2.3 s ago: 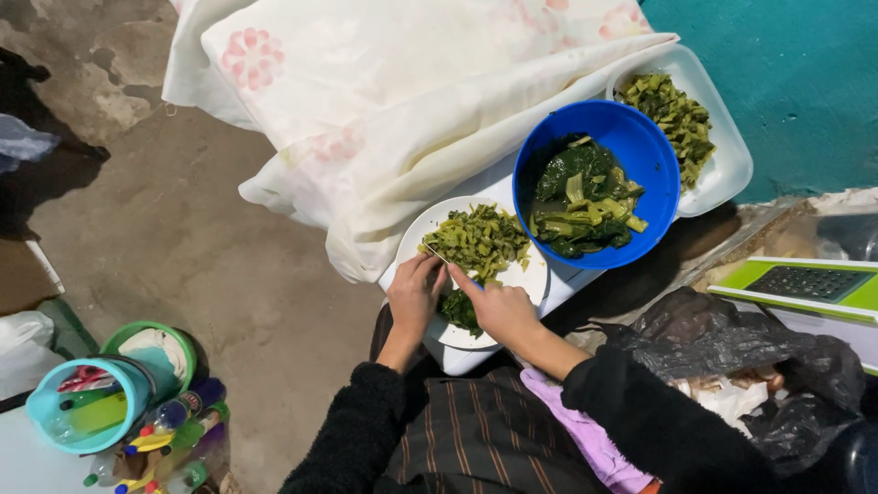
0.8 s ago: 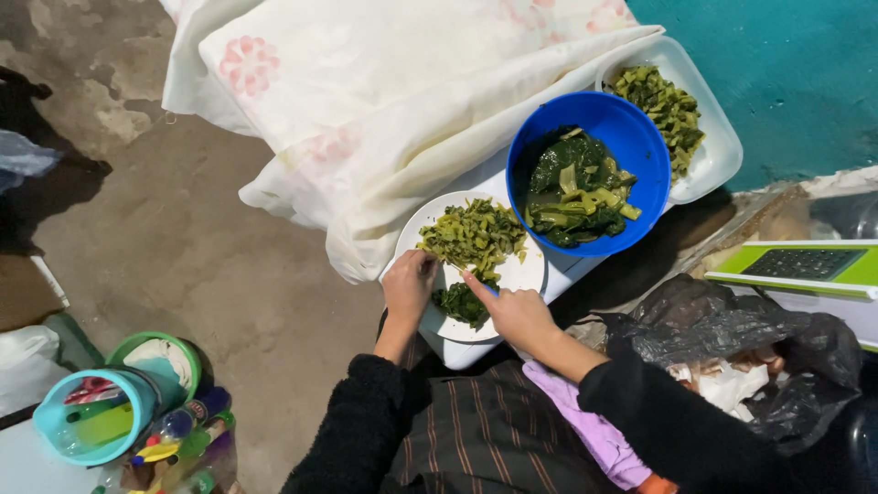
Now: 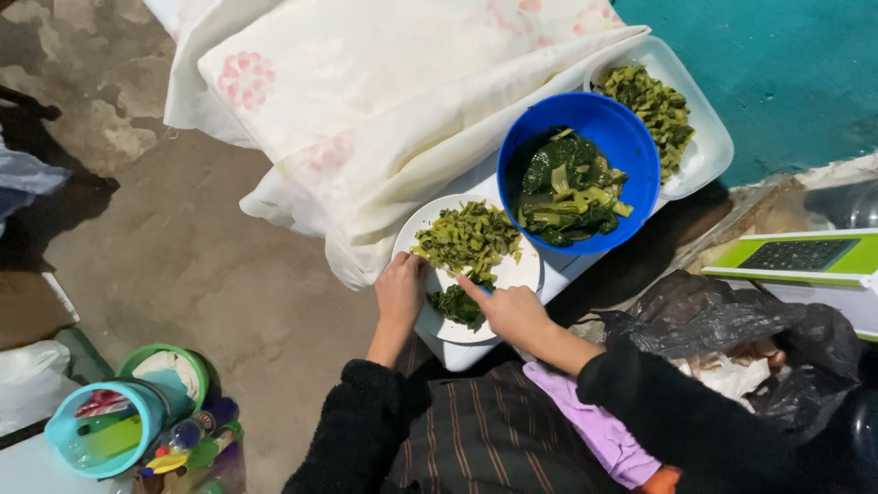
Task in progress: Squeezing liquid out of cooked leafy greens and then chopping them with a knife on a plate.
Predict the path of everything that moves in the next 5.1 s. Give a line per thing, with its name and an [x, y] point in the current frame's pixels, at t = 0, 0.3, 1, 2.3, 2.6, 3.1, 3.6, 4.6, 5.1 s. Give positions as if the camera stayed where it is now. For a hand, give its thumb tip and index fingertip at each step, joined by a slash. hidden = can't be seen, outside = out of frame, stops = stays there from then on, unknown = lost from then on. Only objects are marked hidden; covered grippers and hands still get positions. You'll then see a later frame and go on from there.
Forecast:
blue-handled knife: [462, 279] [449, 271] [468, 279] [486, 273] [499, 280] [483, 281] [491, 293] [514, 293] [496, 299]
bunch of dark cooked leafy greens: [458, 306] [458, 306] [458, 306] hidden [474, 297] [468, 302] [471, 300] [471, 293] [469, 287]
left hand: [426, 267]/[420, 265] [426, 265]/[419, 261] [424, 254]/[414, 253] [482, 310]/[499, 272] [457, 282]/[460, 248] [396, 255]/[443, 248] [464, 330]/[478, 306] [484, 313]/[459, 275] [469, 299]/[467, 276]
right hand: [494, 307]/[461, 271] [473, 296]/[446, 263] [500, 302]/[468, 277] [508, 292]/[514, 231] [513, 297]/[518, 235] [493, 299]/[473, 267] [512, 301]/[491, 278] [532, 319]/[516, 292] [515, 327]/[499, 298]

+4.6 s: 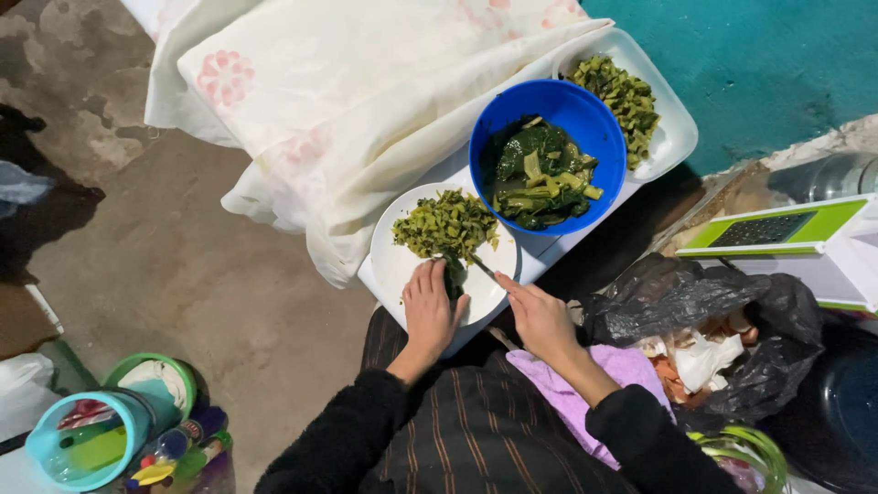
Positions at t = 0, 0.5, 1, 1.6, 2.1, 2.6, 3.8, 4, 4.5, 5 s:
blue-handled knife: [494, 276] [477, 282] [490, 287] [472, 281] [480, 289] [479, 287] [471, 292] [467, 286] [467, 290] [475, 291]
left hand: [467, 298]/[440, 261] [452, 285]/[449, 264] [448, 282]/[446, 266] [453, 281]/[445, 260] [458, 290]/[429, 255] [448, 282]/[434, 260] [457, 295]/[430, 266] [445, 282]/[431, 267] [454, 297]/[429, 271] [449, 294]/[424, 272]
right hand: [512, 300]/[496, 275] [496, 309]/[480, 282] [510, 320]/[488, 287] [486, 309]/[467, 276] [496, 318]/[475, 285] [499, 319]/[475, 283] [488, 323]/[466, 288] [484, 318]/[463, 283] [483, 322]/[460, 287] [495, 325]/[473, 290]

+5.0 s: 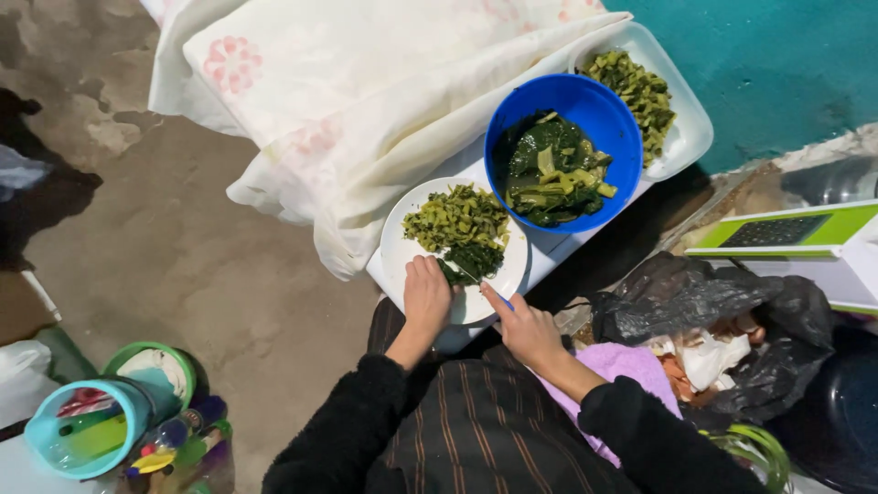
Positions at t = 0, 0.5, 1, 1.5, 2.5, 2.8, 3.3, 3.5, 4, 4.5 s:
blue-handled knife: [484, 285] [471, 284] [472, 286] [477, 285] [480, 285] [475, 285] [466, 283] [476, 290] [487, 296] [461, 291]
left hand: [458, 287]/[433, 264] [459, 289]/[436, 269] [459, 285]/[432, 267] [459, 284]/[433, 266] [457, 286]/[434, 267] [453, 286]/[430, 269] [439, 277]/[430, 274] [436, 276]/[431, 273] [445, 281]/[423, 252] [443, 289]/[431, 262]
right hand: [504, 320]/[483, 284] [489, 317]/[467, 280] [488, 319]/[467, 283] [502, 313]/[475, 280] [504, 315]/[478, 279] [498, 314]/[472, 281] [488, 312]/[463, 277] [497, 320]/[472, 283] [515, 330]/[488, 296] [478, 324]/[459, 286]

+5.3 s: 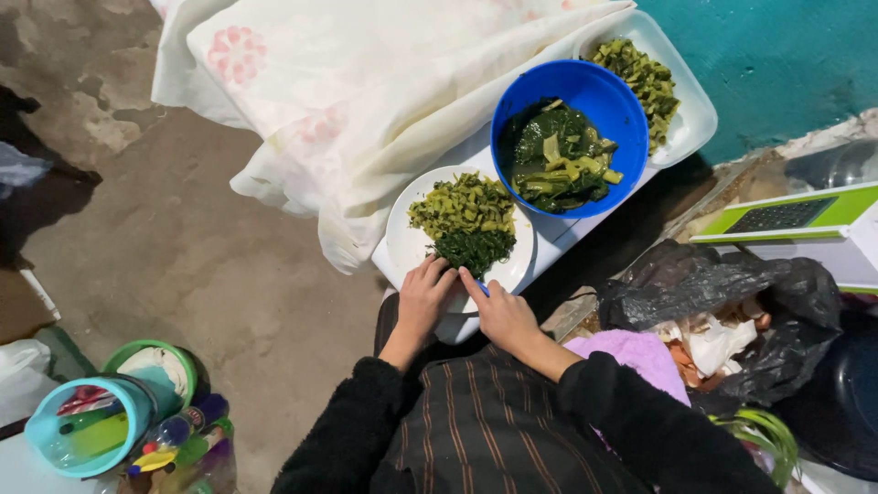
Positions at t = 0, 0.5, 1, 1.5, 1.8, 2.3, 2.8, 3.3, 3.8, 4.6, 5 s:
blue-handled knife: [468, 274] [485, 286] [455, 277] [474, 286] [449, 280] [466, 283] [491, 270] [507, 264] [474, 275] [471, 277] [450, 268]
left hand: [450, 285]/[453, 267] [450, 273]/[430, 249] [430, 279]/[431, 266] [427, 271]/[425, 262] [421, 279]/[423, 268] [428, 276]/[429, 264] [421, 261]/[440, 241] [441, 280]/[457, 249] [452, 276]/[425, 242] [437, 266]/[426, 239] [434, 266]/[423, 242]
right hand: [484, 305]/[464, 270] [513, 322]/[488, 286] [477, 308]/[453, 274] [499, 316]/[474, 283] [476, 311]/[450, 277] [494, 312]/[465, 279] [515, 302]/[493, 270] [527, 295]/[512, 262] [491, 310]/[475, 271] [487, 313]/[471, 275] [469, 302]/[451, 264]

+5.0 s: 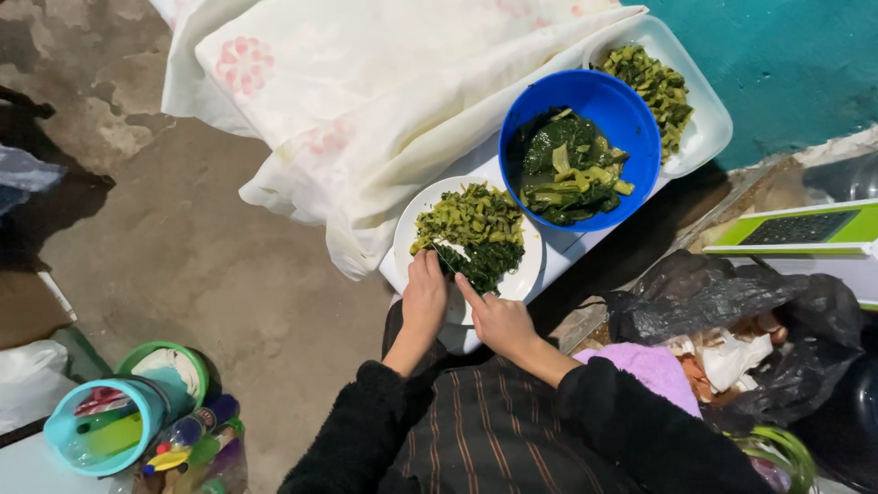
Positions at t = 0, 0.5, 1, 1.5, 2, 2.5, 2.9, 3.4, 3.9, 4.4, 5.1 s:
blue-handled knife: [458, 277] [456, 276] [450, 274] [467, 282] [456, 270] [458, 274] [444, 266] [451, 275] [463, 285] [533, 275] [514, 275]
left hand: [442, 275]/[431, 251] [441, 273]/[428, 249] [432, 273]/[421, 251] [435, 268]/[427, 248] [434, 265]/[429, 256] [435, 263]/[430, 257] [434, 266]/[426, 259] [437, 274]/[433, 263] [439, 276]/[438, 269] [475, 299]/[509, 252] [490, 284]/[470, 241]
right hand: [476, 312]/[459, 274] [480, 309]/[459, 272] [471, 310]/[452, 273] [484, 313]/[464, 276] [477, 308]/[459, 270] [481, 313]/[463, 274] [463, 298]/[446, 261] [469, 308]/[453, 269] [482, 318]/[466, 279] [539, 306]/[535, 270] [525, 314]/[517, 277]

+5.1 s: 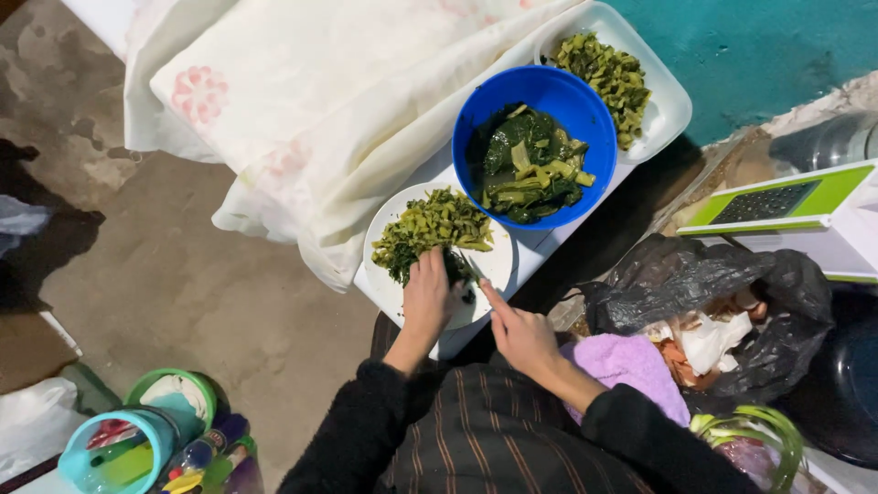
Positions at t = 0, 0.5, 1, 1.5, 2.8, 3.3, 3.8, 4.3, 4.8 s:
blue-handled knife: [480, 277] [480, 284] [464, 280] [475, 282] [449, 288] [460, 286] [449, 286] [478, 294] [482, 287]
left hand: [460, 287]/[436, 247] [439, 272]/[435, 255] [446, 282]/[435, 261] [446, 277]/[433, 257] [438, 285]/[426, 273] [437, 287]/[424, 272] [437, 282]/[429, 282] [450, 308]/[463, 282] [451, 312]/[466, 272]
right hand: [494, 315]/[483, 279] [499, 318]/[482, 281] [479, 310]/[464, 277] [499, 320]/[481, 287] [469, 317]/[450, 286] [486, 321]/[464, 286] [473, 317]/[452, 283] [484, 307]/[476, 273] [487, 296]/[481, 265]

